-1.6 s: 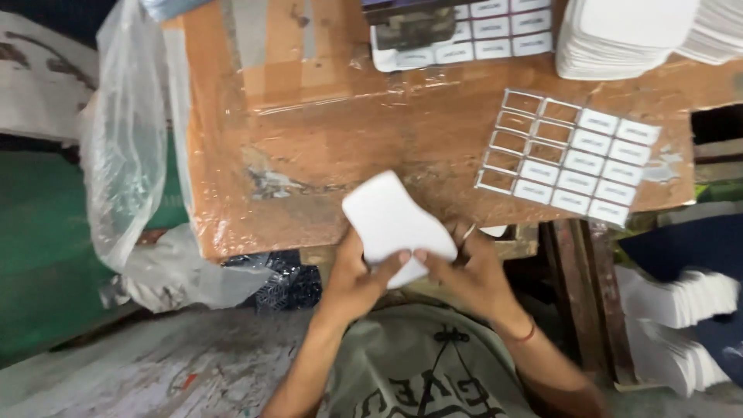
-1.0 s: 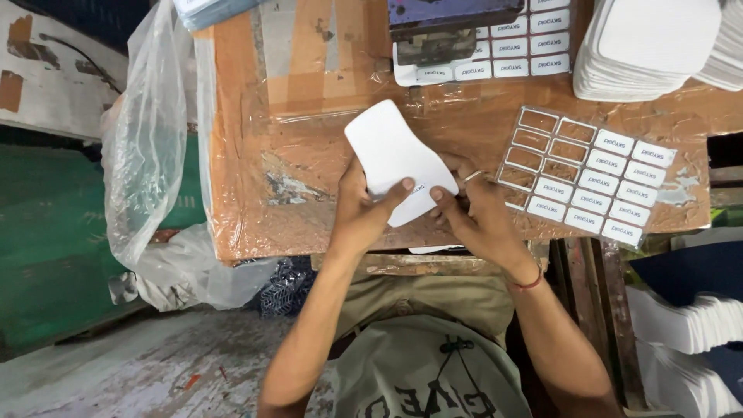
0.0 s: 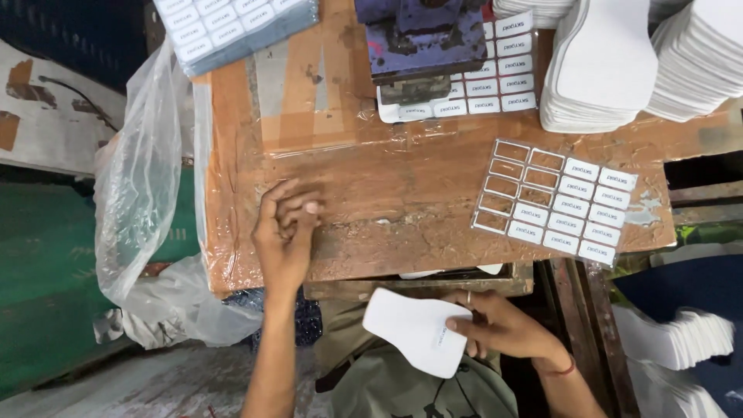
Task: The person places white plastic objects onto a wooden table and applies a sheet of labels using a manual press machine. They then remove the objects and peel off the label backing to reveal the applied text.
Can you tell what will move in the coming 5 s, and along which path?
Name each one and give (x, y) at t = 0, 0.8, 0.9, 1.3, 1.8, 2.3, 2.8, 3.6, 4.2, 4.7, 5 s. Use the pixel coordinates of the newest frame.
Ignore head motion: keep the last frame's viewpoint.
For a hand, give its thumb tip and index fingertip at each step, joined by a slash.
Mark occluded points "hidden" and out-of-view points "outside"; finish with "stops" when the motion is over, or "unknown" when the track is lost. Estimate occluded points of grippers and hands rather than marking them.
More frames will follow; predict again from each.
white shoe-tongue-shaped piece: (398, 109) (398, 109) (398, 109) (398, 109) (398, 109) (398, 109) (398, 109) (401, 118) (330, 171) (325, 186) (329, 179)
clear sheet of white printed labels: (476, 79) (476, 79) (476, 79) (476, 79) (476, 79) (476, 79) (476, 79) (476, 93) (397, 169) (390, 186) (392, 188)
left hand: (316, 205)/(301, 180) (322, 212)/(311, 189) (322, 212)/(310, 189) (322, 214)/(312, 190) (329, 216)/(323, 193) (323, 220)/(316, 197) (333, 196)/(310, 161) (404, 131)/(372, 103) (336, 218)/(339, 205) (329, 228)/(329, 213) (342, 220)/(336, 199)
right hand: (451, 321)/(434, 302) (504, 294)/(501, 282) (501, 288)/(501, 279) (482, 308)/(470, 305) (569, 252)/(530, 254) (537, 223)/(536, 226) (526, 222)/(534, 226) (521, 221)/(528, 230) (512, 214)/(522, 217) (406, 208)/(446, 150) (411, 204)/(429, 191)

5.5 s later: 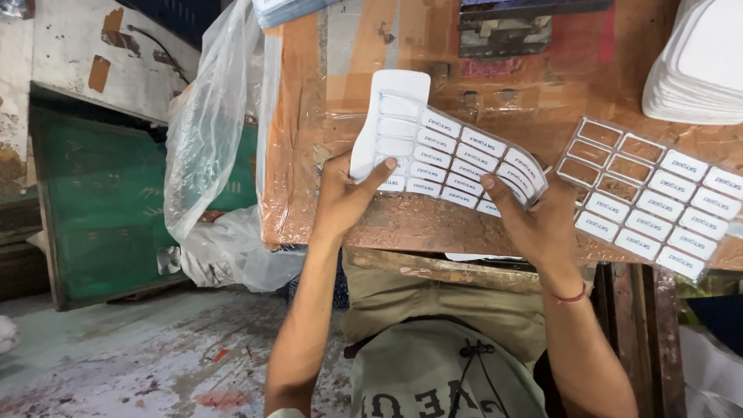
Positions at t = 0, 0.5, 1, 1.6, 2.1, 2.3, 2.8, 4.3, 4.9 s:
white shoe-tongue-shaped piece: (389, 128) (397, 126) (397, 117) (405, 172) (421, 170) (421, 154) (433, 303) (434, 267) (434, 267)
white shoe-tongue-shaped piece: (714, 44) (714, 44) (714, 44) (714, 44) (714, 44) (714, 44) (714, 44) (501, 158) (479, 74)
clear sheet of white printed labels: (457, 158) (463, 157) (447, 143) (465, 207) (396, 300) (409, 362) (610, 197) (662, 201) (662, 201)
left hand: (391, 164)/(392, 152) (376, 168)/(386, 153) (419, 154)/(405, 131) (374, 176)/(381, 137) (417, 179)/(419, 169) (414, 166)/(419, 154) (422, 293)/(428, 264) (408, 193)/(391, 148) (464, 141)/(455, 89)
right hand: (483, 178)/(489, 165) (490, 170)/(495, 158) (474, 199)/(484, 186) (499, 238)/(498, 207) (438, 337)/(415, 320) (438, 349)/(426, 332) (636, 232)/(643, 231) (513, 225)/(525, 219) (477, 138)/(492, 96)

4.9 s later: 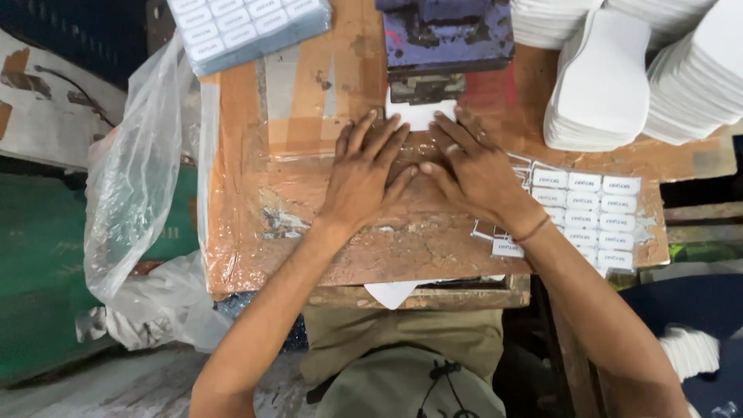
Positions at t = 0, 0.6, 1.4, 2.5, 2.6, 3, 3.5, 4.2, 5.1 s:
white shoe-tongue-shaped piece: (421, 110) (447, 112) (431, 110) stops
clear sheet of white printed labels: (569, 211) (683, 266) (488, 83) (488, 91) (488, 89) (510, 67) stops
left hand: (415, 169)/(403, 124) (431, 169)/(423, 127) (427, 167)/(407, 121) (432, 173)/(412, 122) (433, 172)/(412, 122) (396, 224)/(380, 177) (376, 225)/(360, 193) stops
right hand: (426, 167)/(435, 129) (739, 289)/outside (526, 87)/(533, 64) (533, 89)/(533, 63) (532, 90)/(531, 67) (501, 180)/(511, 165) (476, 229)/(481, 224) stops

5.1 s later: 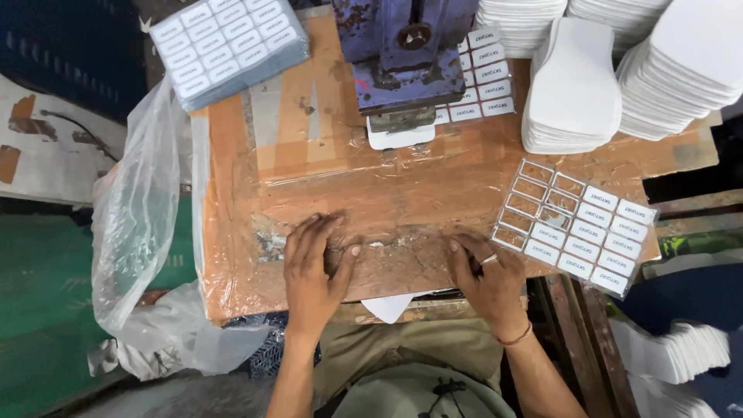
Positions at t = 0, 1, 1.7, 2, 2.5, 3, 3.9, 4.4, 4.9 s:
white shoe-tongue-shaped piece: (401, 135) (405, 132) (402, 136) (312, 210) (322, 214) (316, 202) (352, 221) (346, 219) (353, 215)
clear sheet of white printed labels: (469, 85) (469, 85) (465, 90) (360, 195) (371, 205) (293, 344) outside (564, 227) (563, 226)
left hand: (355, 246)/(338, 219) (385, 137)/(360, 120) (396, 131)/(380, 119) (318, 233)/(316, 210) (348, 240)/(326, 213) (338, 226)/(309, 198) (350, 225)/(343, 203) (339, 225)/(335, 208) (366, 233)/(346, 202)
right hand: (454, 242)/(460, 238) (454, 242)/(459, 236) (453, 243)/(458, 239) (438, 242)/(451, 224) (400, 230)/(449, 168) (420, 269)/(418, 245) (429, 392)/(415, 391) (613, 247)/(635, 238) (390, 235)/(393, 215)

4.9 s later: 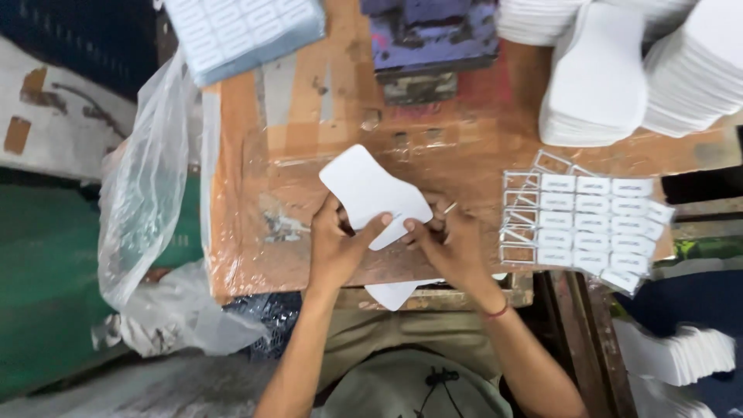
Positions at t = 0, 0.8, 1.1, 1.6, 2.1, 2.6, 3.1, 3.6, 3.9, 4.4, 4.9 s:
white shoe-tongue-shaped piece: (375, 197) (399, 185) (423, 201) (438, 205) (455, 201) (441, 213) (426, 300) (430, 288) stops
left hand: (386, 216)/(367, 184) (346, 224)/(335, 190) (174, 232)/(178, 218) (177, 111)/(181, 91) (347, 195)/(316, 144) (423, 205)/(407, 146) (394, 314)/(394, 302) (373, 304)/(370, 285) (375, 311)/(375, 293) (348, 220)/(348, 222) (350, 222)/(347, 218)
right hand: (410, 220)/(414, 200) (429, 211)/(436, 184) (451, 227)/(466, 206) (480, 222)/(490, 215) (489, 237)/(494, 230) (520, 253)/(519, 247) (469, 322)/(465, 304) (457, 287)/(449, 282) (470, 300)/(465, 284) (486, 257)/(469, 259) (452, 242)/(462, 241)

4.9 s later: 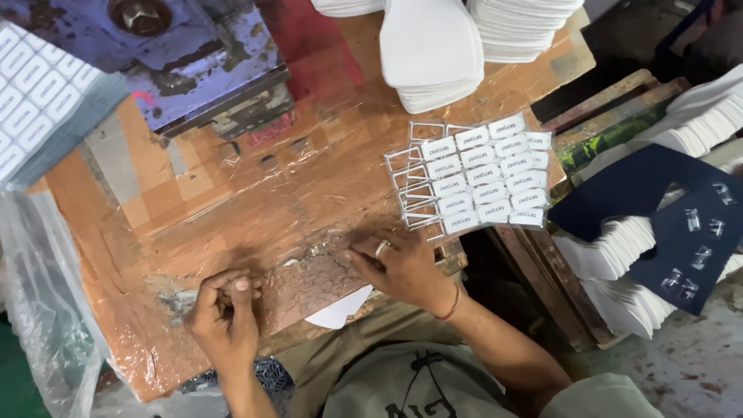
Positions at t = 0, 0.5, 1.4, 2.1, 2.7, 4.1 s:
left hand: (242, 278)/(240, 274) (248, 276)/(243, 266) (271, 130)/(237, 90) (268, 131)/(228, 88) (266, 132)/(236, 94) (263, 131)/(245, 111)
right hand: (349, 257)/(357, 252) (355, 255)/(360, 246) (355, 244)/(368, 241) (353, 243)/(370, 241) (349, 243)/(362, 242) (352, 244)/(361, 238)

